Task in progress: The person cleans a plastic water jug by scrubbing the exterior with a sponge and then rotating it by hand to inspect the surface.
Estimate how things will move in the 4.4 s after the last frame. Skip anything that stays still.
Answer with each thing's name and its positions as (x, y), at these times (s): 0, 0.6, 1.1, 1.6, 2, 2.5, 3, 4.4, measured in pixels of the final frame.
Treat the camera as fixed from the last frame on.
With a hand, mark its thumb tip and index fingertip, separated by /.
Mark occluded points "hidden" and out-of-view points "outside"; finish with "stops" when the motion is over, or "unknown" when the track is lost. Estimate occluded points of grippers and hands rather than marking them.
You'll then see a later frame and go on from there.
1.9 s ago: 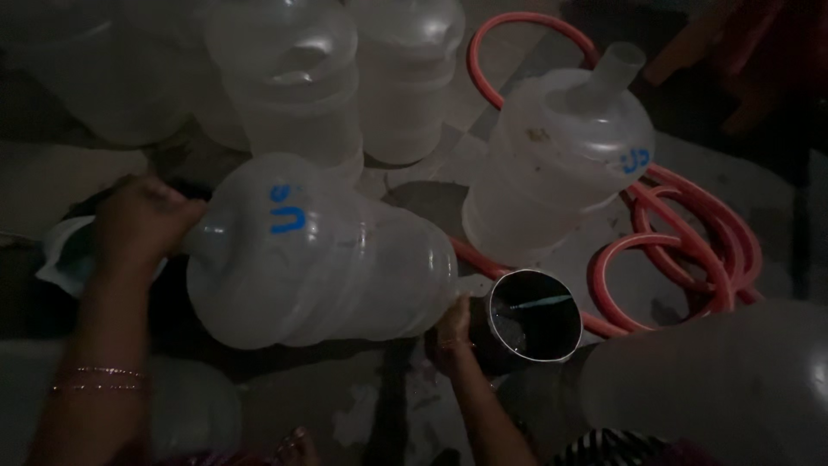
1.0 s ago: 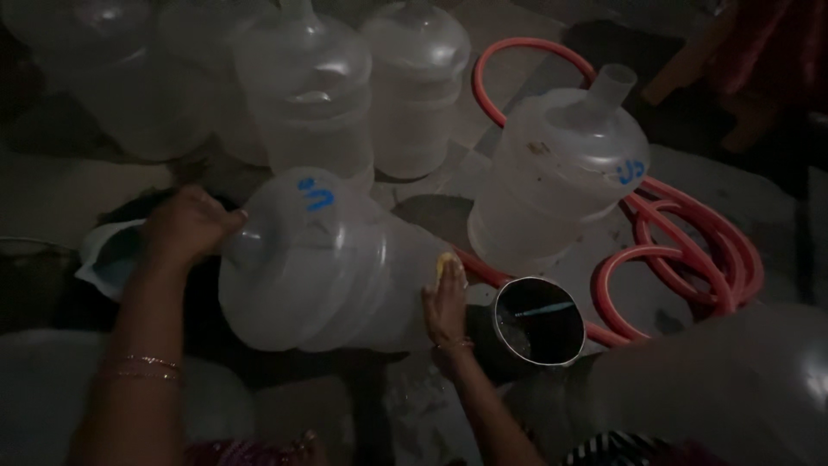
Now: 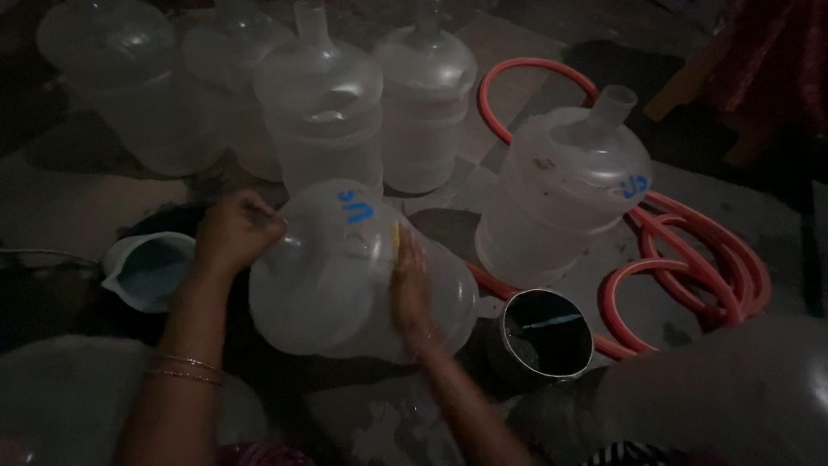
yellow sponge: (397, 239) (358, 228) (305, 292) (382, 281) (393, 283) (431, 271) (466, 282) (465, 298)
left hand: (284, 226)/(267, 216) (300, 221)/(281, 210) (311, 220)/(291, 209) (290, 215)/(265, 204) (285, 218)/(264, 210) (268, 222)/(246, 213) (253, 229)/(236, 225) (253, 228)/(219, 219)
right hand: (406, 261)/(405, 232) (350, 272)/(361, 222) (284, 396)/(289, 311) (333, 352)/(377, 289) (358, 327)/(395, 283) (411, 300)/(433, 270) (447, 300)/(460, 284) (466, 298)/(459, 295)

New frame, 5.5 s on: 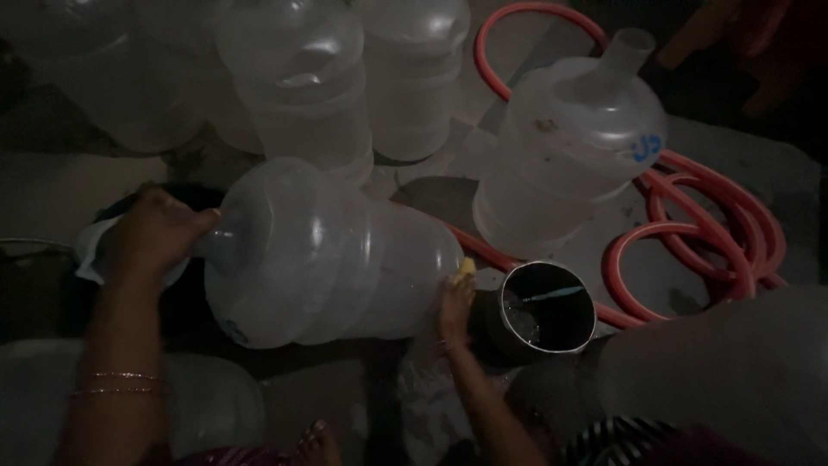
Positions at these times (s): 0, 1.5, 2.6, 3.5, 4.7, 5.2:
translucent plastic water jug with blue US lettering: (326, 258) (331, 259) (343, 258) (329, 257) (341, 252) (338, 257)
yellow sponge: (464, 271) (373, 191) (292, 244) (401, 230) (472, 296) (449, 242)
left hand: (219, 219)/(172, 205) (251, 209)/(232, 201) (267, 207)/(249, 199) (242, 207)/(219, 203) (227, 204)/(201, 202) (223, 212)/(200, 209)
right hand: (446, 282)/(463, 270) (393, 212)/(386, 187) (273, 349)/(282, 263) (381, 287)/(401, 238) (498, 284)/(461, 280) (455, 258)/(452, 243)

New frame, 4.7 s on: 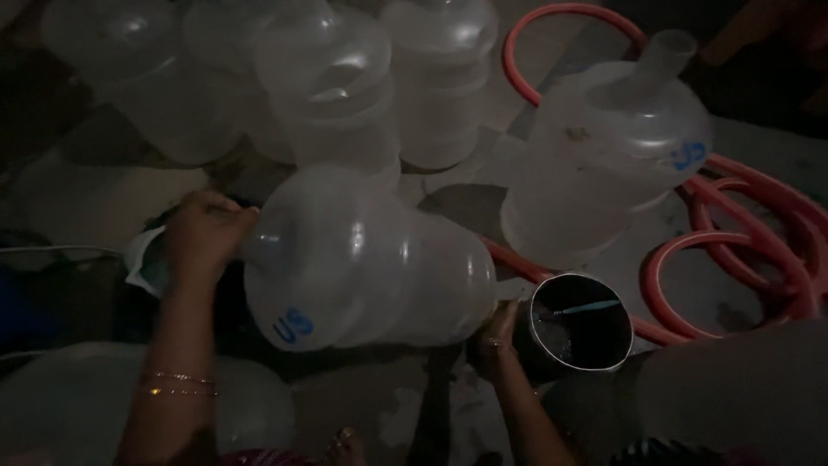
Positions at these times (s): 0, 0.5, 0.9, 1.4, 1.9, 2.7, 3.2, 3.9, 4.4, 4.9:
yellow sponge: (495, 308) (472, 253) (438, 252) (408, 246) (353, 303) (307, 314) (389, 314) (498, 288) (442, 285) (496, 294)
left hand: (255, 215)/(231, 212) (251, 222)/(230, 219) (255, 218)/(233, 215) (263, 221)/(240, 215) (278, 216)/(251, 203) (288, 216)/(261, 195) (259, 220)/(230, 206) (256, 222)/(229, 211) (255, 218)/(225, 211) (253, 216)/(222, 210)
right hand: (523, 297)/(485, 291) (478, 269)/(476, 254) (415, 299)/(433, 262) (410, 295)/(416, 248) (319, 385)/(354, 303) (297, 400)/(305, 333) (360, 372)/(383, 321) (490, 295)/(488, 288) (424, 315)/(441, 287) (508, 288)/(467, 287)

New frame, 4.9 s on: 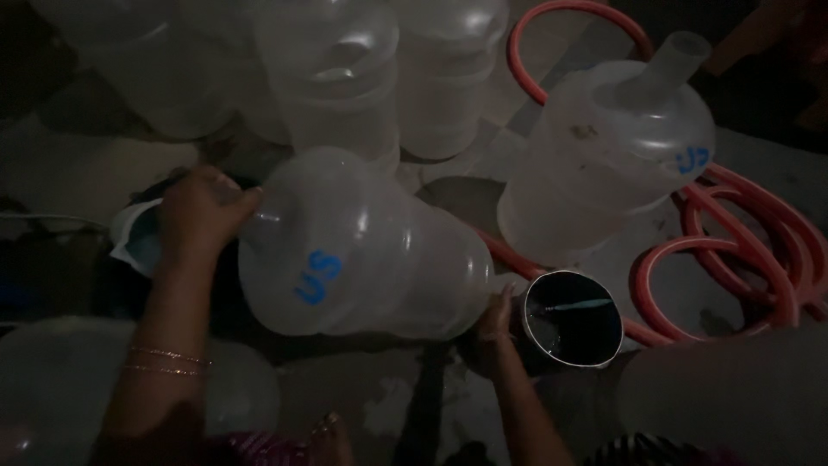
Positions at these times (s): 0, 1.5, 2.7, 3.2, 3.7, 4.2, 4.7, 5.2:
yellow sponge: (499, 290) (407, 223) (320, 251) (426, 242) (495, 270) (497, 281) (410, 251) (381, 319)
left hand: (260, 197)/(228, 188) (289, 191)/(261, 169) (302, 189)/(273, 169) (267, 202)/(233, 182) (254, 210)/(222, 191) (263, 212)/(225, 187) (270, 208)/(232, 188) (275, 204)/(241, 191)
right hand: (511, 284)/(470, 281) (402, 260)/(414, 212) (309, 345)/(313, 269) (395, 296)/(423, 258) (491, 281)/(495, 273) (505, 284)/(485, 275) (411, 284)/(422, 233) (358, 367)/(387, 313)

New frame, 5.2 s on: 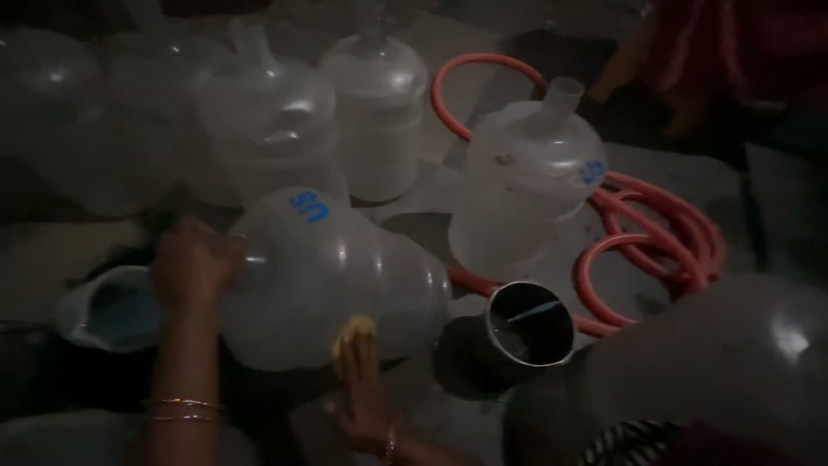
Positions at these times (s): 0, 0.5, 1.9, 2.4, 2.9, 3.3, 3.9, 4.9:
translucent plastic water jug with blue US lettering: (330, 282) (324, 288) (313, 291) (321, 281) (322, 280) (339, 295) (339, 306) (343, 307)
yellow sponge: (354, 337) (406, 266) (442, 282) (446, 300) (450, 306) (469, 286) (381, 279) (309, 236)
left hand: (243, 244)/(209, 236) (242, 244)/(204, 239) (213, 266)/(178, 252) (221, 258)/(188, 250) (221, 258)/(186, 248) (231, 260)/(203, 277) (242, 256)/(207, 265) (274, 259)/(247, 240)
right hand: (338, 384)/(359, 330) (391, 287)/(409, 258) (440, 287)/(436, 287) (445, 302)/(451, 297) (457, 298)/(432, 293) (462, 274)/(455, 287) (373, 325)/(384, 283) (288, 315)/(297, 254)

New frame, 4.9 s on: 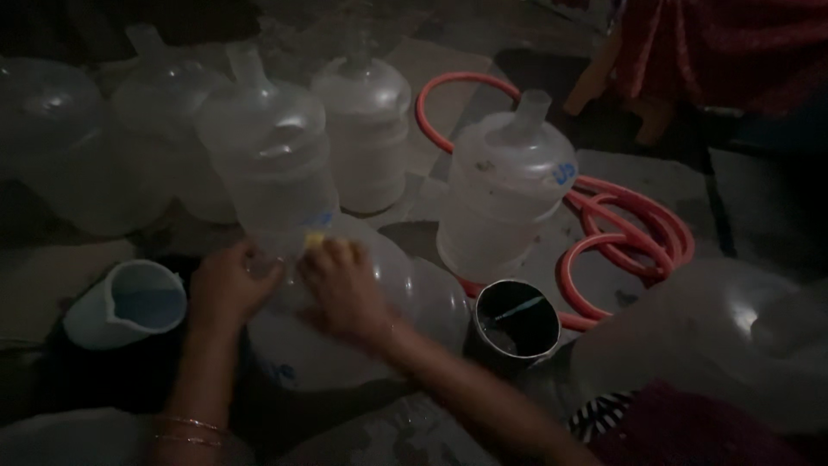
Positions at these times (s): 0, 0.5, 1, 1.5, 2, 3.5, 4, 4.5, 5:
translucent plastic water jug with blue US lettering: (349, 307) (332, 301) (347, 303) (377, 316) (356, 323) (375, 282) (366, 283) stops
yellow sponge: (314, 242) (428, 268) (468, 265) (490, 265) hidden (460, 299) (456, 332) (462, 320) (461, 270)
left hand: (284, 265)/(257, 251) (236, 284)/(216, 283) (224, 303)/(214, 310) (244, 325)/(208, 346) (233, 363)/(206, 376) (445, 275)/(427, 254) (436, 258)/(419, 245) (435, 253)/(420, 241) (428, 256)/(419, 243)
right hand: (300, 316)/(304, 260) (421, 279)/(434, 263) (457, 259)/(449, 260) (476, 260)/(481, 263) (490, 339)/(501, 325) (435, 325)/(461, 297) (466, 329)/(448, 337) (478, 314)/(456, 320) (468, 267)/(460, 267)

